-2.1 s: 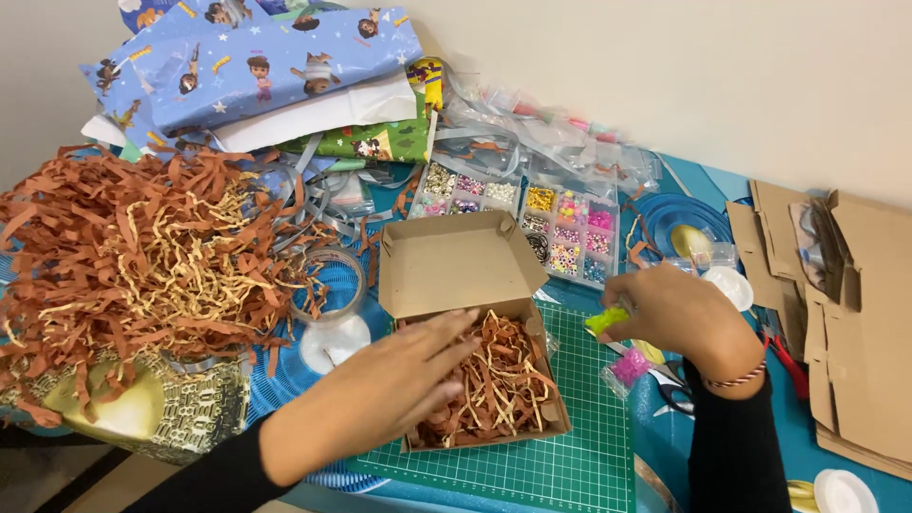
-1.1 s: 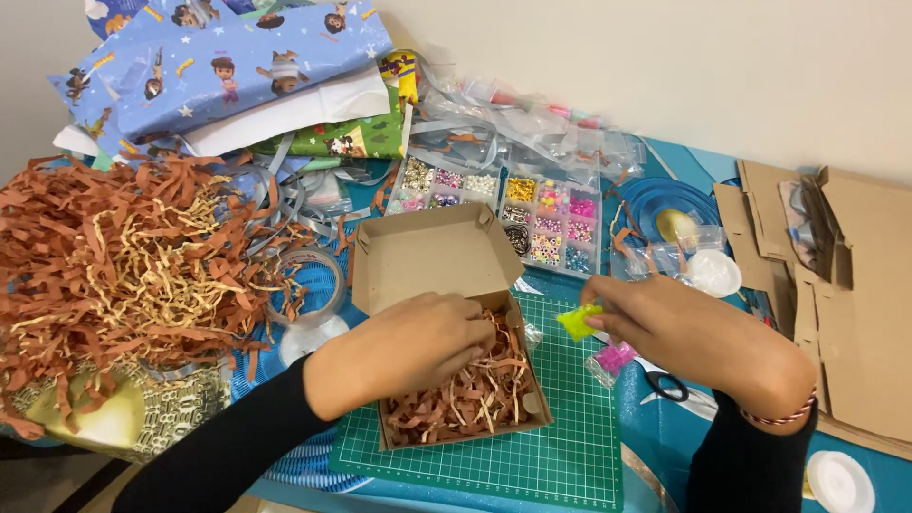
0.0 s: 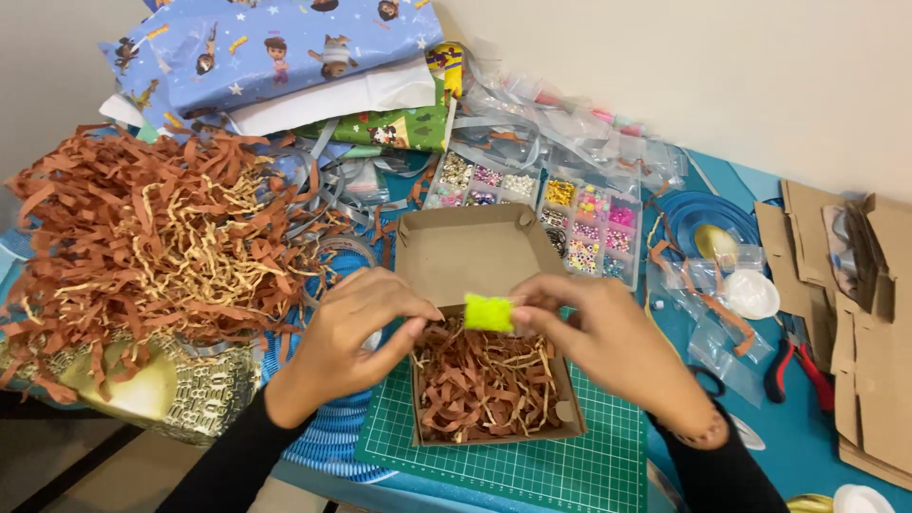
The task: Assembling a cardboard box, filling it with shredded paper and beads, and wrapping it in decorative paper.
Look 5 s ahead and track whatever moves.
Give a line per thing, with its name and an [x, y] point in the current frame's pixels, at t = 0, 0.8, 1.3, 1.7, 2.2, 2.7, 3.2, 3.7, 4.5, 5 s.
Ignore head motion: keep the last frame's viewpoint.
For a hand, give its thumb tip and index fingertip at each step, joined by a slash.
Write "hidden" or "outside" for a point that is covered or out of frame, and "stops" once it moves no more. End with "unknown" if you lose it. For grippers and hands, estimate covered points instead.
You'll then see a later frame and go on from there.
bag of neon green beads: [489, 313] [422, 331] [412, 329] [417, 321] [422, 311] stops
bag of pink beads: [642, 371] [642, 371] [642, 371] [642, 371] [642, 371] [636, 370] [626, 379] [476, 343] [471, 316] [471, 316]
left hand: [426, 326]/[438, 325] [419, 366]/[420, 363] [420, 369]/[421, 366] [455, 367]/[435, 371] [506, 444]/[451, 435] [467, 389]/[448, 392] [444, 347]/[437, 342] [448, 365]/[428, 365] [460, 375]/[447, 370] [459, 427]/[438, 414]
right hand: [518, 317]/[507, 314] [462, 348]/[467, 332] [457, 434]/[459, 437] [468, 410]/[454, 419] [512, 393]/[516, 407] [648, 364]/[629, 355] [630, 394]/[619, 379] [490, 343]/[491, 335] [466, 428]/[483, 419] [578, 332]/[583, 335]

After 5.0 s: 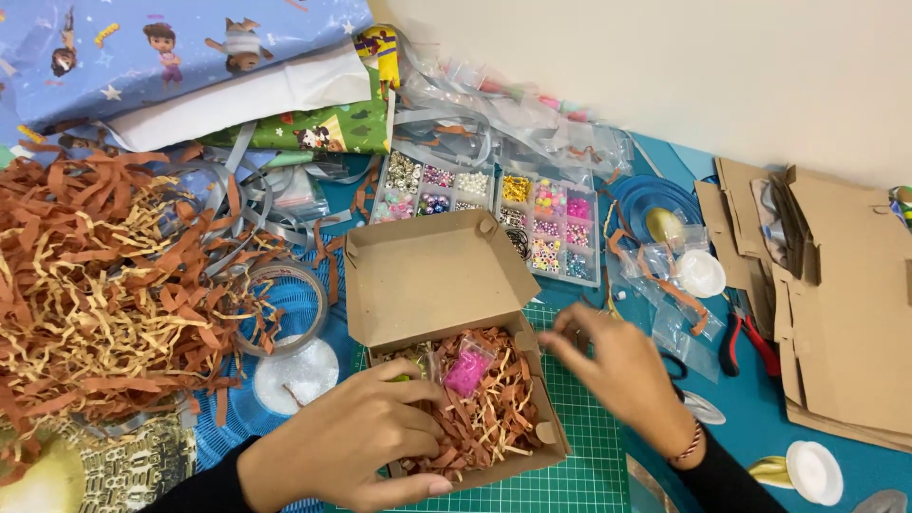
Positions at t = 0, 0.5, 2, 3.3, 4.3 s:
brown cardboard box: [456, 378] [456, 378] [409, 412] [456, 405] [453, 444]
bag of silver beads: hidden [572, 355] [430, 489] [430, 489] hidden
bag of blue and purple beads: hidden hidden [534, 343] [492, 467] hidden
left hand: [451, 486]/[421, 461] [426, 431]/[413, 436] [311, 331]/[269, 289] [347, 375]/[353, 346] [375, 503]/[398, 495]
right hand: [554, 337]/[558, 338] [604, 347]/[595, 368] [551, 382]/[537, 348] [556, 352]/[563, 352] outside/[521, 472]

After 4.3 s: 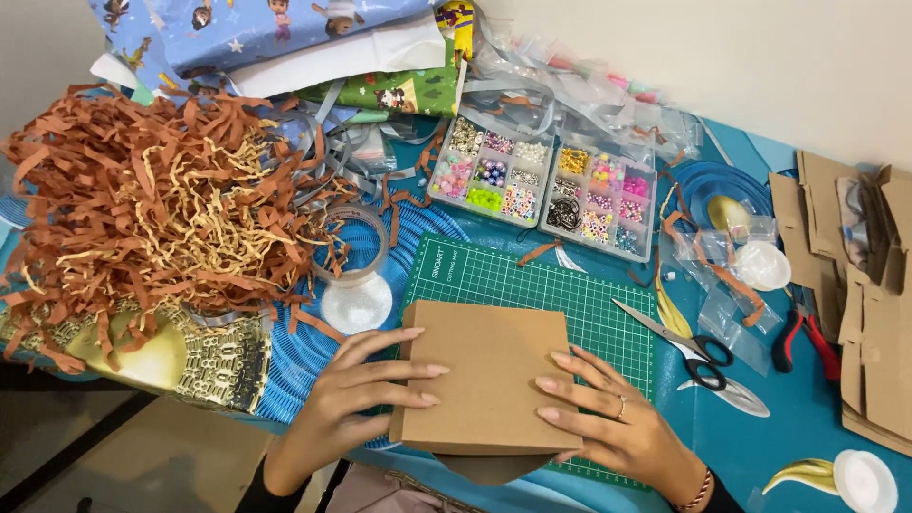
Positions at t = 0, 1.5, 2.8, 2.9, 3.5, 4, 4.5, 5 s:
brown cardboard box: [484, 379] [492, 367] [491, 358] [497, 353] [488, 363] [491, 374] [496, 373] [524, 374]
left hand: [412, 404]/[433, 399] [417, 429]/[431, 410] [537, 475]/[564, 402] [505, 459]/[532, 391] [402, 359]/[414, 290] [413, 361]/[416, 296] [424, 350]/[398, 289] [455, 354]/[444, 293]
right hand: [558, 452]/[545, 406] [538, 456]/[533, 396] [609, 387]/[644, 323] [599, 377]/[622, 314] [597, 363]/[575, 313] [587, 432]/[578, 368] [577, 425]/[566, 423] [602, 436]/[591, 426]

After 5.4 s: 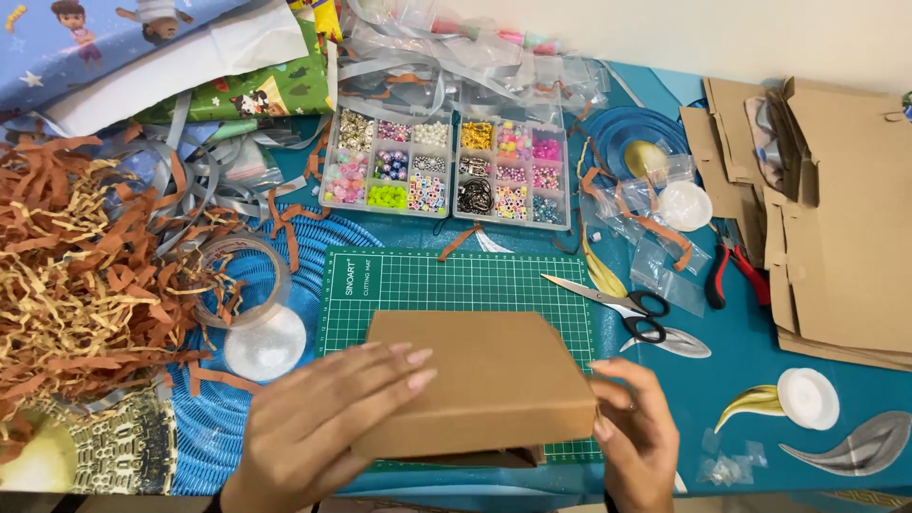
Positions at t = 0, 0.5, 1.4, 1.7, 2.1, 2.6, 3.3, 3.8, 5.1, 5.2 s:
brown cardboard box: [470, 385] [450, 382] [454, 373] [446, 382] [451, 386] [442, 389] [443, 389] [448, 387] [440, 353] [443, 352]
left hand: [380, 422]/[416, 370] [386, 331]/[403, 277] [398, 363]/[370, 262] [341, 355]/[339, 314] [337, 411]/[351, 382] [334, 451]/[366, 426] [362, 465]/[379, 421] [362, 440]/[371, 427] [380, 411]/[381, 369] [392, 420]/[385, 367]
right hand: [597, 413]/[605, 361] [587, 317]/[604, 313] [595, 295]/[603, 293] [590, 290]/[590, 255] [564, 380]/[552, 354] [533, 444]/[518, 397] [518, 474]/[500, 429] [501, 466]/[503, 434] [511, 451]/[508, 393] [541, 443]/[549, 381]

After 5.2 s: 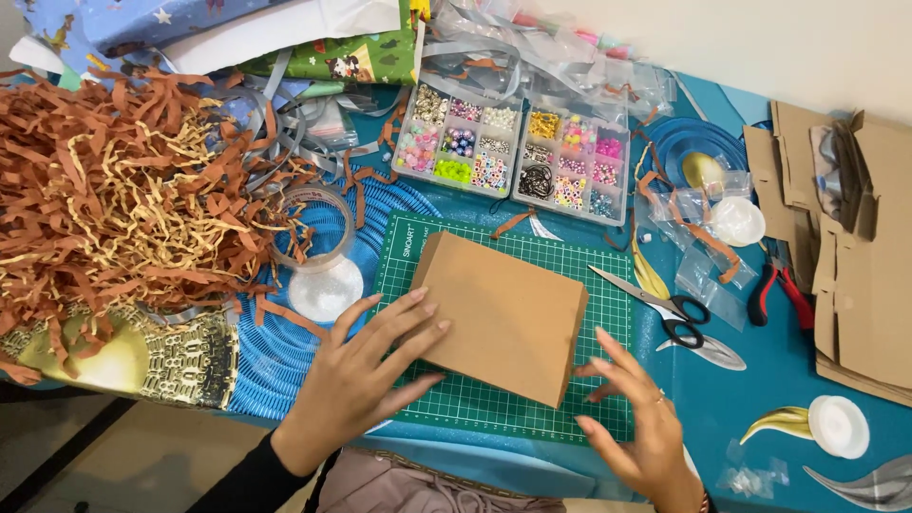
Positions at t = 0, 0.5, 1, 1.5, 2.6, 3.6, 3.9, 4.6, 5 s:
brown cardboard box: [499, 316] [495, 314] [493, 346] [495, 348] [489, 323] [477, 306] [476, 302] [519, 322] [547, 335]
blue cartoon wrapping paper sheet: [254, 21] [254, 21] [254, 21] [254, 21] [254, 21] outside outside [372, 234] [365, 336]
left hand: [441, 372]/[446, 320] [450, 381]/[444, 305] [412, 386]/[402, 310] [435, 347]/[417, 278] [423, 332]/[417, 273] [433, 331]/[414, 278] [434, 329]/[417, 276] [304, 386]/[204, 341] [277, 423]/[177, 343]
right hand: [576, 419]/[593, 362] [562, 418]/[560, 366] [608, 396]/[580, 334] [583, 356]/[580, 303] [493, 348]/[515, 268] [300, 7]/outside outside [559, 279]/[554, 262] [546, 420]/[570, 309]

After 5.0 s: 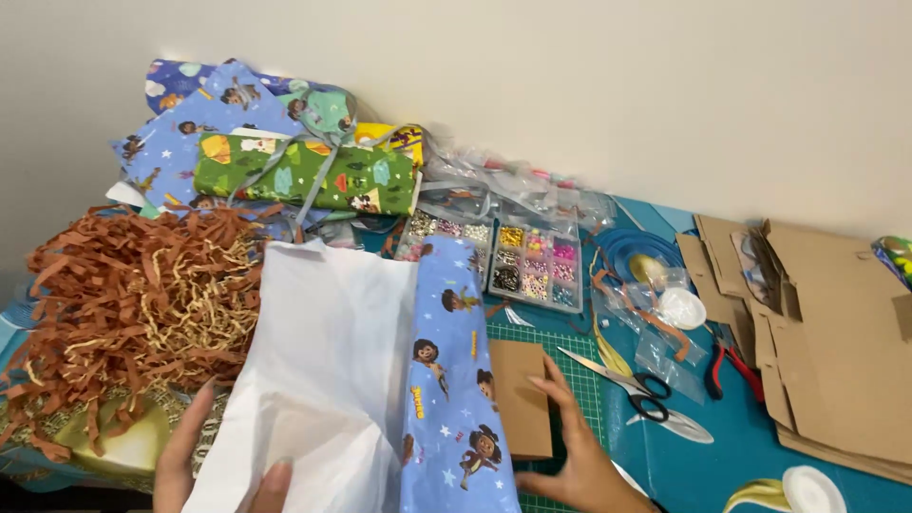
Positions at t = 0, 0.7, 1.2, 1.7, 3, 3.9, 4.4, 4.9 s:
brown cardboard box: [516, 399] [584, 434] hidden hidden [469, 414] [463, 413] [491, 394] [471, 368]
blue cartoon wrapping paper sheet: [363, 392] [426, 346] [502, 296] [474, 388] [458, 387] [449, 361] [461, 356] [460, 354]
left hand: [287, 468]/[215, 400] [64, 456]/[138, 338] [325, 247]/[353, 185] [436, 244]/[429, 214] outside/[389, 508] [384, 482]/[378, 469] [423, 383]/[417, 381] [422, 385]/[439, 332]
right hand: [519, 477]/[535, 377] [568, 487]/[595, 415] outside/[808, 511] unknown

